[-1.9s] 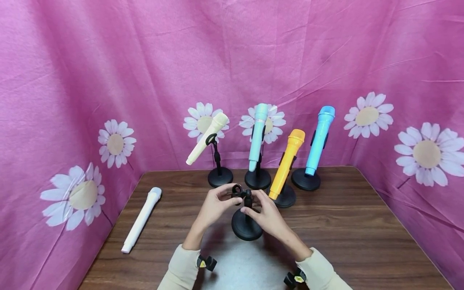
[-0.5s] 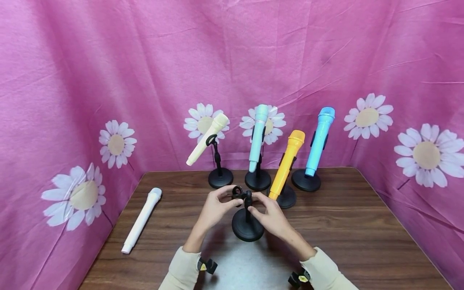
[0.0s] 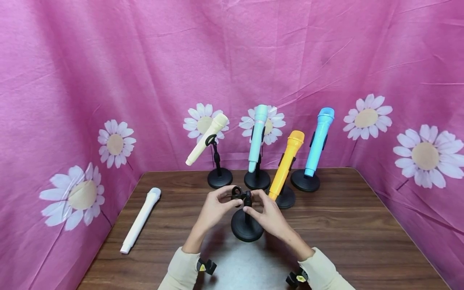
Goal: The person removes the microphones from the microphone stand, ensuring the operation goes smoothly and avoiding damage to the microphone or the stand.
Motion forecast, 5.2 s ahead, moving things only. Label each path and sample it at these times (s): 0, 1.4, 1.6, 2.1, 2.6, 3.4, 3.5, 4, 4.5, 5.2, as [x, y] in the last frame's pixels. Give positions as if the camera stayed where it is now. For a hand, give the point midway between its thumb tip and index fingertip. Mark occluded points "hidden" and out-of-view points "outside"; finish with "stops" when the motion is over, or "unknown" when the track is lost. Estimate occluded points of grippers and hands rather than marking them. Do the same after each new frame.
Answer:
black microphone stand: [246, 215] [247, 215] [247, 215] [246, 216] [246, 215] [249, 217] [250, 218] [264, 223] [278, 223] [308, 214]
left hand: [245, 196] [245, 197] [245, 197] [245, 197] [245, 198] [249, 199] [251, 200] [261, 202] [257, 197] [241, 183]
right hand: [250, 204] [249, 205] [249, 205] [250, 205] [247, 213] [251, 217] [252, 217] [265, 221] [282, 220] [314, 211]

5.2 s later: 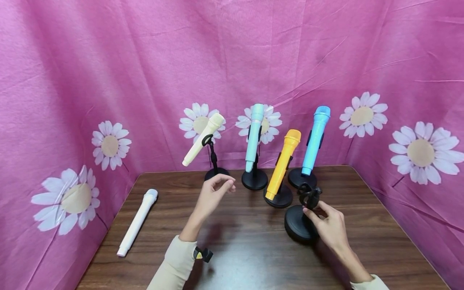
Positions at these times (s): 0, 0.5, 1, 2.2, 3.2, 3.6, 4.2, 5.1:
black microphone stand: [305, 213] [325, 202] [338, 193] [353, 177] [350, 174] stops
left hand: [238, 183] [225, 168] [213, 157] [200, 141] [205, 142] stops
right hand: [312, 209] [333, 197] [348, 187] [365, 172] [361, 172] [350, 167] [284, 155] [218, 166]

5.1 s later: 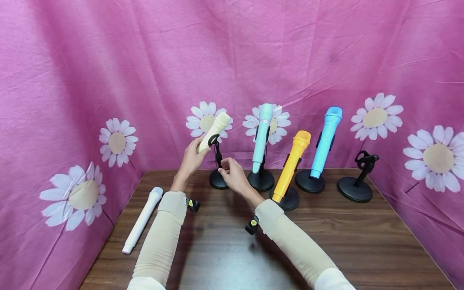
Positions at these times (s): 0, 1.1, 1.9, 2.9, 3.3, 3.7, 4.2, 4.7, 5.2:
black microphone stand: [220, 164] [221, 166] [222, 178] [236, 205] [243, 209] [253, 214] [257, 218] stops
cream microphone: [210, 138] [211, 140] [213, 150] [226, 170] [238, 176] [249, 181] [252, 184] [254, 182] [256, 182]
left hand: [211, 142] [213, 146] [213, 156] [225, 179] [237, 186] [247, 192] [252, 195] [254, 190] [263, 188]
right hand: [224, 166] [223, 159] [223, 171] [236, 196] [245, 203] [255, 209] [260, 211] stops

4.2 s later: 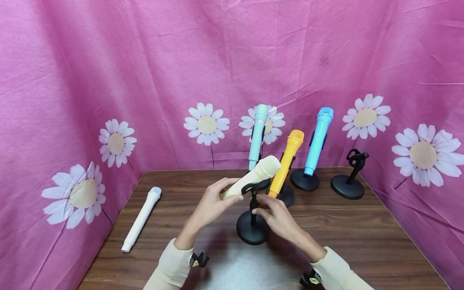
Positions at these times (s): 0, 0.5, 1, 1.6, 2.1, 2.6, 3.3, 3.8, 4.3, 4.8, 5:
cream microphone: [249, 180] [251, 179] [253, 179] [253, 179] [251, 178] [249, 179] [241, 185] stops
left hand: [248, 191] [250, 186] [259, 184] [259, 185] [258, 185] [256, 185] [252, 188] [251, 190] [251, 189] [250, 181] [250, 178]

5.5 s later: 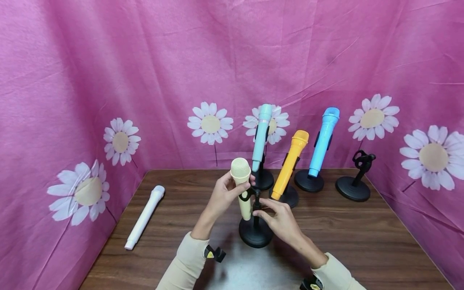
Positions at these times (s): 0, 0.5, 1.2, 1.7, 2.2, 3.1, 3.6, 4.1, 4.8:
cream microphone: [243, 188] [243, 188] [243, 186] [243, 184] [243, 180] [243, 175] [243, 169] [241, 161] [227, 139]
left hand: [256, 179] [256, 179] [255, 178] [255, 174] [255, 170] [256, 162] [256, 156] [255, 147] [236, 123]

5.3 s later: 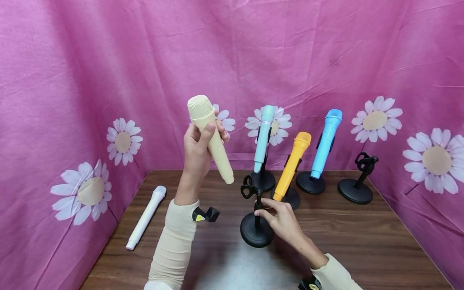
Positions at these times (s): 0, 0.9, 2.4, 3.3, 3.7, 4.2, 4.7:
cream microphone: [212, 138] [191, 144] [173, 178] [166, 200] [164, 206] [165, 210] [164, 211]
left hand: [221, 117] [200, 125] [185, 162] [177, 183] [176, 192] [176, 199] [174, 203]

